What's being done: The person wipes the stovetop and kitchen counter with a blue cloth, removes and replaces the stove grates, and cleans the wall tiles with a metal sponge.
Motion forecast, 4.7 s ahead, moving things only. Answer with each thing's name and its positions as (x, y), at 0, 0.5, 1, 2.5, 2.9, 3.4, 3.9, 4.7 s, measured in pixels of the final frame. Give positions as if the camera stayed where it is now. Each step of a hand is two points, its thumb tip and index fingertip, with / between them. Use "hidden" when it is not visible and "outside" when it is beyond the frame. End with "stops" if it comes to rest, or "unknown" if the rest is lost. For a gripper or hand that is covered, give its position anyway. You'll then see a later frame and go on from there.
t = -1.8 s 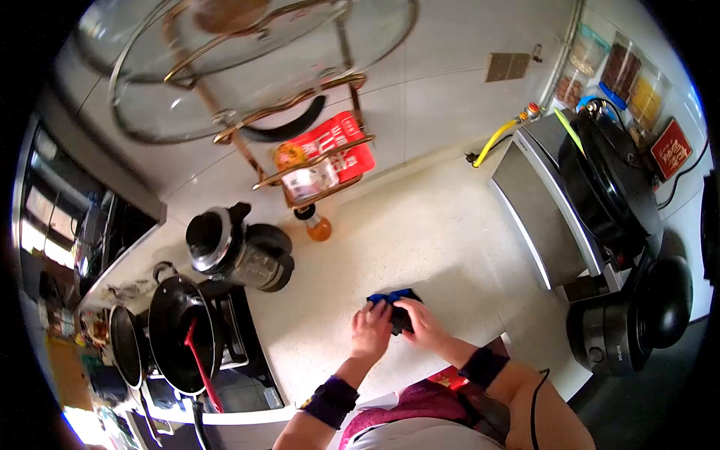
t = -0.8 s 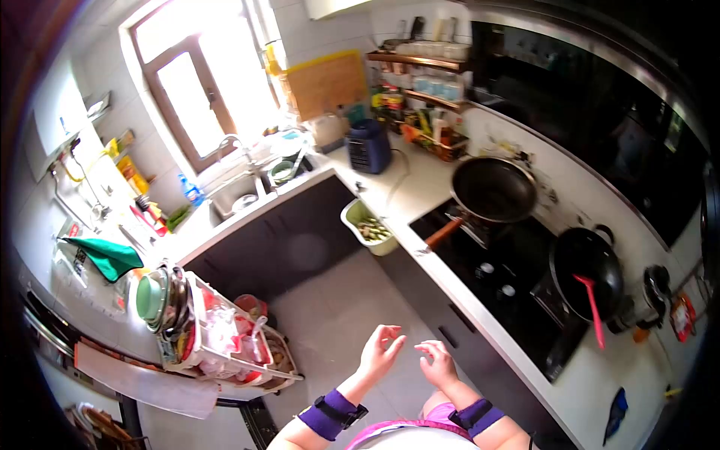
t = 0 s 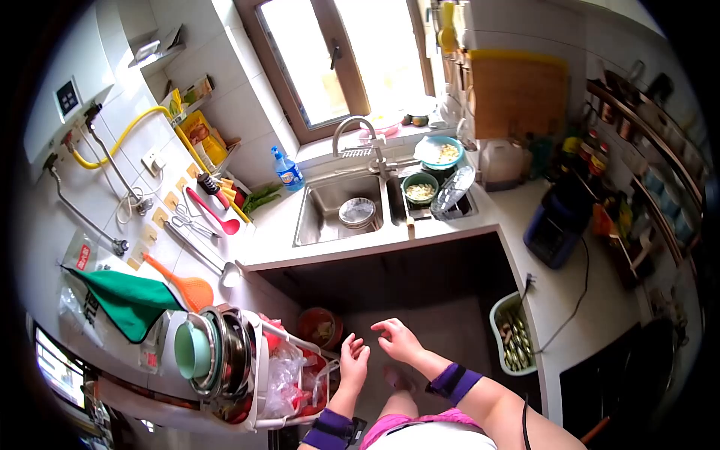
steel wool scrubber: hidden (340, 193) (351, 196) (315, 177) (309, 179) (329, 218) (277, 158) (295, 163)
left hand: (367, 348)/(353, 334) (339, 241)/(331, 234) (316, 227)/(309, 223) (307, 210)/(306, 209) (306, 207)/(306, 206) (299, 193)/(299, 190) (268, 153)/(275, 143) (269, 164)/(269, 153)
right hand: (381, 338)/(375, 328) (357, 230)/(356, 224) (358, 204)/(355, 205) (324, 192)/(320, 182) (319, 195)/(314, 187) (340, 233)/(336, 233) (283, 154)/(277, 158) (301, 162)/(294, 164)

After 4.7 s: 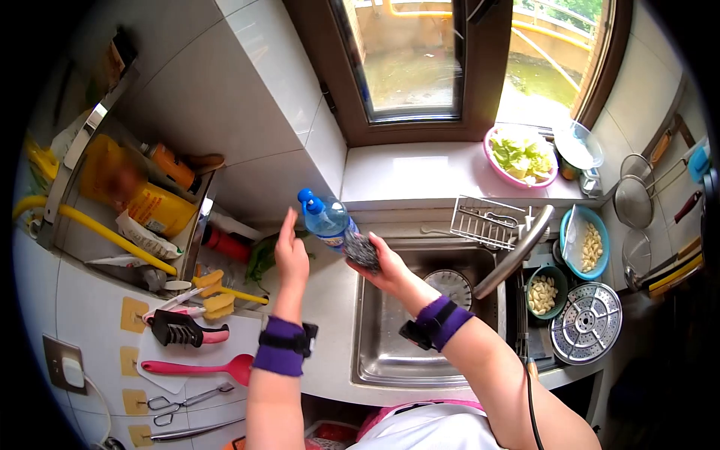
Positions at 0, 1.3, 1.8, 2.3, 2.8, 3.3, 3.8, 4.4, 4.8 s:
steel wool scrubber: (361, 251) outside hidden hidden hidden hidden hidden hidden hidden
left hand: (296, 242)/(293, 210) outside unknown
right hand: (370, 235)/(354, 236) outside unknown

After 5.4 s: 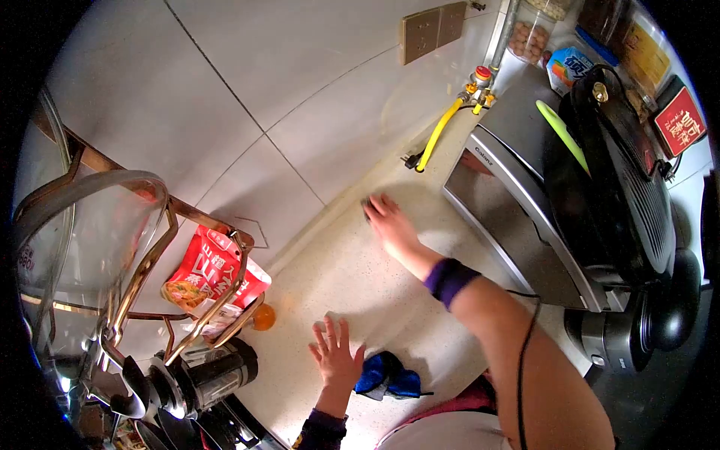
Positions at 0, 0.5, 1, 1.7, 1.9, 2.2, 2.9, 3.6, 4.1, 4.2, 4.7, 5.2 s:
steel wool scrubber: (369, 209) (359, 213) (366, 218) (374, 240) (355, 216) (378, 192) (327, 244) (353, 184) (345, 183) (363, 166) (354, 174) (345, 176)
right hand: (376, 222)/(369, 203) (366, 228)/(357, 211) (373, 230)/(366, 213) (383, 254)/(371, 235) (352, 232)/(351, 215) (377, 207)/(377, 188) (340, 251)/(331, 234) (351, 191)/(353, 188) (341, 190)/(346, 184) (362, 163)/(367, 161) (352, 180)/(357, 175) (344, 180)/(349, 176)

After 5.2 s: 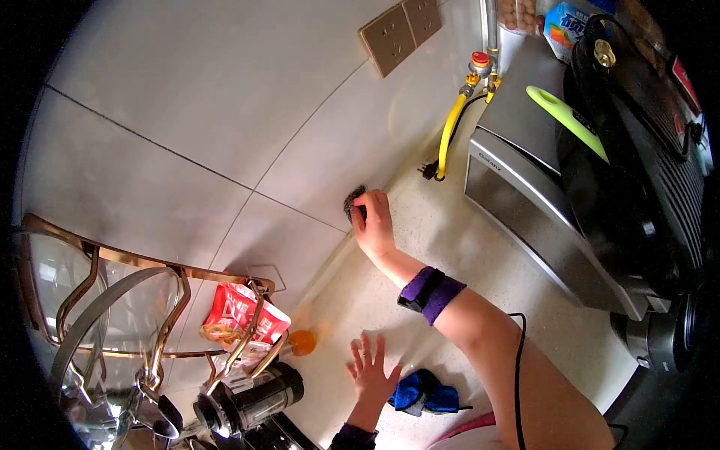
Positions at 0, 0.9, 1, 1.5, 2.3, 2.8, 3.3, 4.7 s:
steel wool scrubber: (356, 204) (374, 200) (367, 204) (362, 208) (326, 185) (360, 110) (317, 161) (236, 146)
right hand: (356, 207)/(358, 203) (371, 204)/(372, 201) (367, 209)/(368, 206) (361, 211)/(363, 207) (331, 186)/(330, 179) (357, 119)/(359, 107) (323, 172)/(320, 165) (259, 176)/(229, 146)

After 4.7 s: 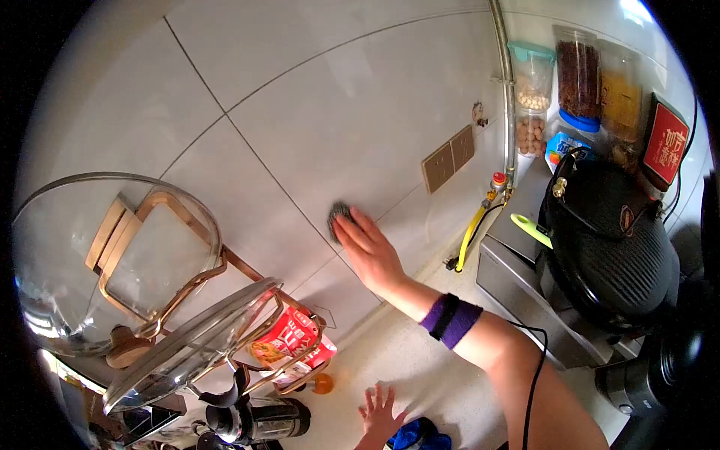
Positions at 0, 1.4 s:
steel wool scrubber: (340, 222) (306, 124)
right hand: (349, 244)/(337, 221) (303, 166)/(299, 122)

